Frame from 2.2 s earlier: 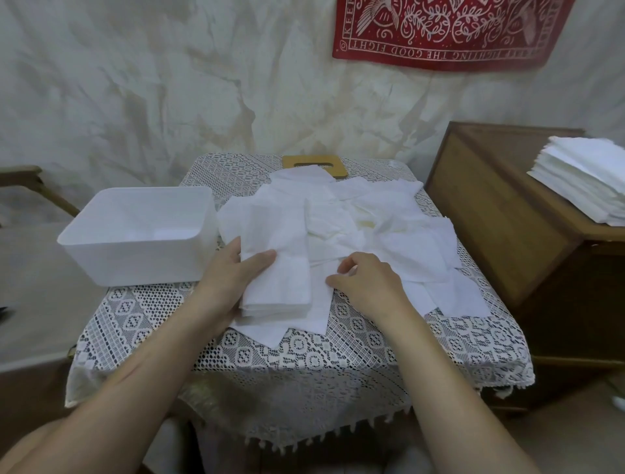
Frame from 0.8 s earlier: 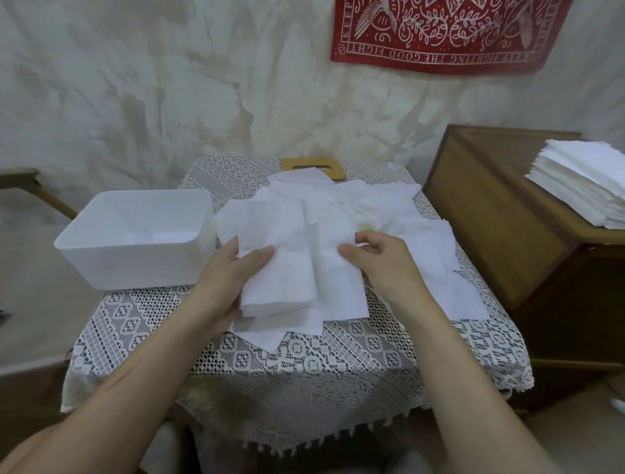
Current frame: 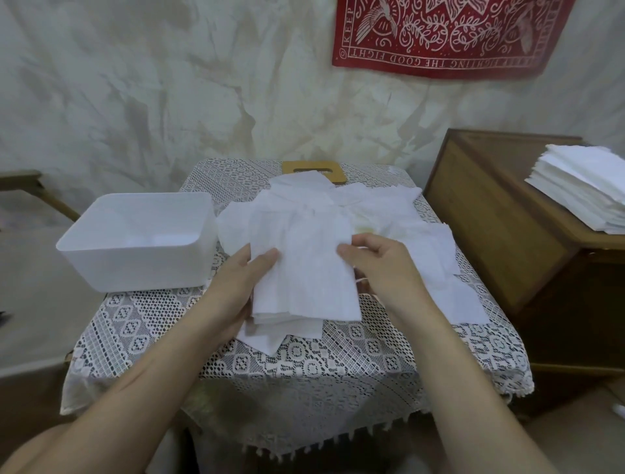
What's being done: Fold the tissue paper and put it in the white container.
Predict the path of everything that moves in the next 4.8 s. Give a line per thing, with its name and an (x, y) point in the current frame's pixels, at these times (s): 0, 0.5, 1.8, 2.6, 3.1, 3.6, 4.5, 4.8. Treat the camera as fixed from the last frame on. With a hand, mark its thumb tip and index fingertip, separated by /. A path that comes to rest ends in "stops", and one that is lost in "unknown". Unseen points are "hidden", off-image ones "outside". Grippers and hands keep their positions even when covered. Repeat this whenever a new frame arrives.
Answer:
stack of folded white tissues: (272, 269) (278, 294) (285, 268) (273, 263) (283, 261) (277, 258) (274, 271) (298, 275)
white tissue sheet: (323, 266) (311, 269) (285, 263) hidden hidden hidden hidden hidden
white tissue sheet: (308, 327) (308, 327) (308, 327) (312, 300) (344, 291) (342, 268) (317, 268) (307, 269)
left hand: (275, 252)/(282, 246) (279, 237)/(295, 241) (282, 256)/(280, 244) (267, 255)/(269, 247) (276, 251)/(278, 245) (270, 248)/(273, 240) (275, 246)/(287, 242) (269, 236)/(294, 240)
right hand: (340, 247)/(336, 250) (328, 245)/(322, 245) (307, 257)/(306, 259) (318, 283)/(320, 288) (349, 269)/(354, 265) (346, 243)/(346, 247) (335, 249)/(328, 251) (328, 246)/(323, 248)

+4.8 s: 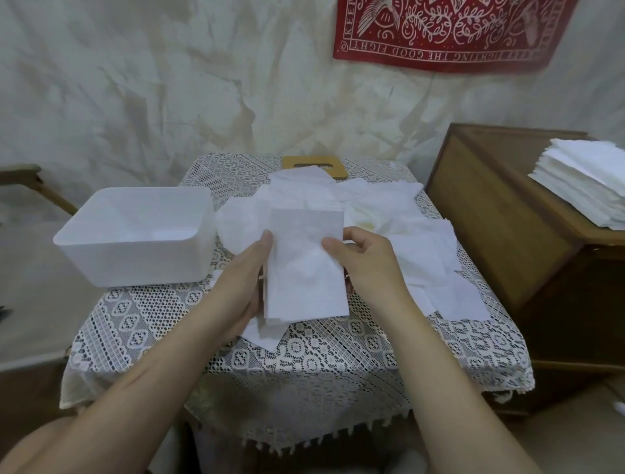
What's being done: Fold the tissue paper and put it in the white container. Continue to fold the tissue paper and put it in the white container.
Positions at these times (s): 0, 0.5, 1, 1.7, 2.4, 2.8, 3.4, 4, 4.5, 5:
stack of folded white tissues: (298, 271) (303, 265) (300, 265) (296, 311) (321, 282) (324, 276) (313, 256) (169, 209) (127, 196) (150, 215)
left hand: (269, 231)/(294, 235) (283, 241)/(295, 238) (286, 250)/(293, 241) (306, 282)/(316, 279) (308, 269)/(300, 248) (308, 258)/(298, 246) (287, 244)/(284, 230) (96, 212)/(68, 162) (60, 193)/(68, 184) (91, 207)/(104, 195)
right hand: (328, 241)/(323, 244) (321, 240)/(317, 242) (320, 236)/(327, 241) (328, 266)/(320, 259) (352, 281)/(351, 260) (350, 271)/(353, 256) (355, 249)/(360, 226) (219, 204)/(229, 199) (170, 199)/(155, 189) (191, 209)/(176, 204)

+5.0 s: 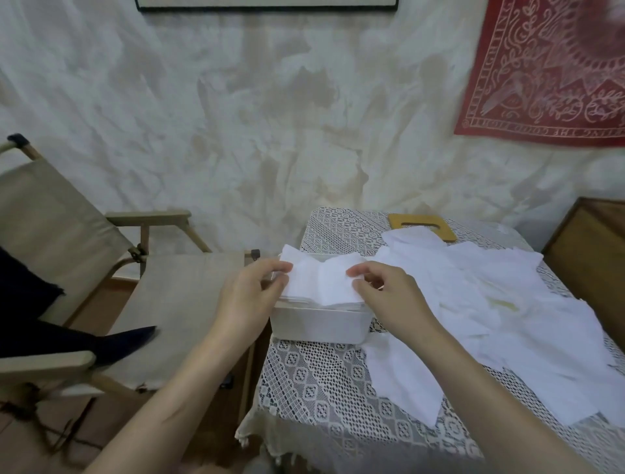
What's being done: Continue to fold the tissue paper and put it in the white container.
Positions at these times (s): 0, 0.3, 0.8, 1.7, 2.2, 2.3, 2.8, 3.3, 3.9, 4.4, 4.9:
stack of folded white tissues: (318, 281) (320, 285) (324, 295) stops
white tissue sheet: (400, 364) (400, 364) (400, 364) (400, 364) (400, 364) (407, 359) (412, 355) (425, 353) (418, 353) (445, 347) (446, 346)
left hand: (282, 273)/(291, 264) (280, 285)/(291, 275) (287, 286)/(295, 280) (398, 351)/(398, 335) (401, 345)/(402, 321) (396, 341)/(401, 322) (400, 333)/(403, 321) (414, 327)/(413, 318) (415, 324)/(413, 319) (447, 323)/(444, 321) (442, 326)/(450, 339)
right hand: (358, 282)/(346, 276) (354, 284)/(342, 279) (354, 287)/(365, 310) (426, 354)/(416, 341) (424, 336)/(413, 322) (426, 332)/(418, 331) (434, 333)/(425, 322) (437, 323)/(431, 321) (432, 320)/(425, 319) (464, 322)/(459, 323) (476, 319)/(474, 323)

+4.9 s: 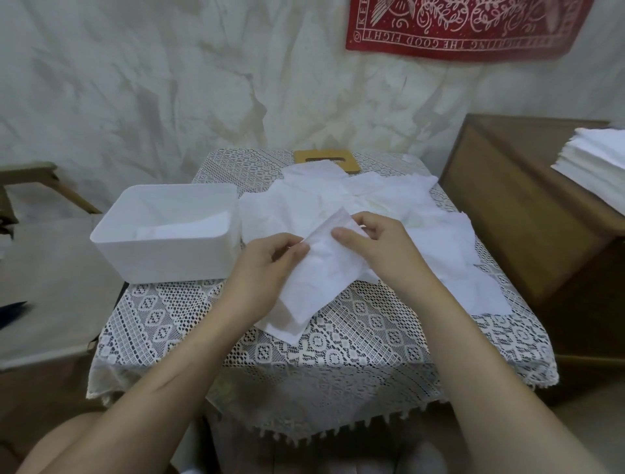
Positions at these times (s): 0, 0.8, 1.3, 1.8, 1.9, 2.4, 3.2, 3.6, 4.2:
white tissue sheet: (318, 266) (276, 277) (260, 282) (274, 273) (281, 271) (297, 261) (300, 264) (303, 265) (286, 275)
white tissue sheet: (284, 325) (284, 325) (303, 296) (326, 271) (337, 269) (351, 267) (374, 282) (356, 250) (320, 265)
left hand: (305, 243)/(312, 255) (273, 259)/(279, 258) (253, 266)/(263, 267) (268, 256)/(275, 254) (275, 253)/(282, 250) (291, 242)/(299, 240) (286, 245)/(296, 244) (294, 250)/(307, 246) (285, 246)/(305, 242)
right hand: (337, 230)/(336, 235) (321, 263)/(320, 269) (310, 277)/(315, 262) (346, 246)/(344, 243) (367, 245)/(357, 237) (362, 262)/(360, 262) (380, 261)/(388, 274) (368, 239)/(359, 234) (339, 247)/(335, 258)

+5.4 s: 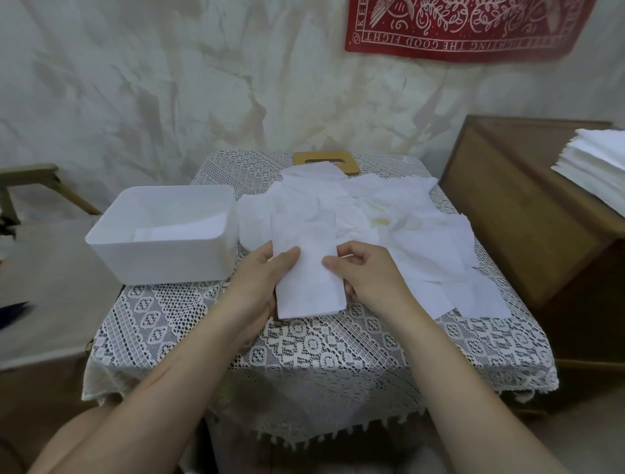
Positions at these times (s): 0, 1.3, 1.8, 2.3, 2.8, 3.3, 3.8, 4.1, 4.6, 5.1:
white tissue sheet: (307, 268) (287, 257) (285, 259) (282, 258) (282, 259) (284, 256) (282, 256) (279, 253) (295, 261) (292, 269)
white tissue sheet: hidden (329, 256) (329, 256) (330, 254) (339, 265) (339, 257) (338, 255) (357, 247) (362, 252) (331, 266)
left hand: (297, 249)/(305, 241) (278, 251)/(283, 243) (276, 253)/(283, 244) (274, 252)/(280, 244) (275, 253)/(281, 246) (279, 250)/(285, 241) (274, 251)/(282, 241) (271, 248)/(279, 239) (287, 251)/(296, 241) (296, 243)/(312, 237)
right hand: (328, 260)/(327, 262) (341, 260)/(334, 247) (327, 263)/(327, 257) (335, 255)/(331, 259) (351, 282)/(341, 274) (348, 275)/(341, 277) (353, 264)/(349, 268) (373, 238)/(372, 248) (383, 235)/(377, 242) (350, 251)/(351, 259)

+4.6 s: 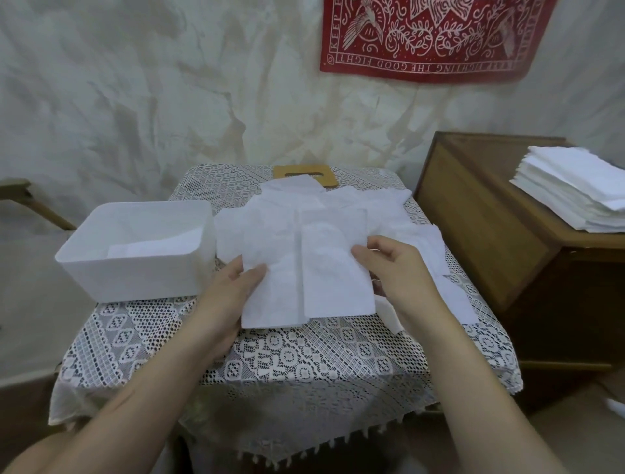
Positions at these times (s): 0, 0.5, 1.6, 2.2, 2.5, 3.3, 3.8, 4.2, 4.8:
white tissue sheet: (271, 274) (268, 283) (282, 275) (269, 263) (266, 265) (267, 272) (262, 271) (266, 273) (244, 283)
white tissue sheet: (336, 264) (307, 278) (283, 273) hidden hidden hidden hidden hidden hidden
white tissue sheet: hidden hidden (329, 240) (313, 236) (312, 244) (323, 243) (328, 259) (319, 299) (303, 304)
left hand: (264, 264)/(273, 254) (271, 256)/(288, 251) (275, 263)/(281, 256) (256, 255)/(266, 246) (252, 257)/(260, 248) (254, 261)/(262, 253) (248, 262)/(257, 252) (255, 265)/(264, 254) (232, 277)/(243, 270)
right hand: (355, 247)/(349, 254) (325, 263)/(326, 271) (308, 262)/(307, 269) (326, 233)/(324, 232) (316, 245)/(315, 245) (332, 247)/(327, 248) (341, 236)/(340, 237) (318, 281)/(320, 286) (302, 293)/(296, 297)

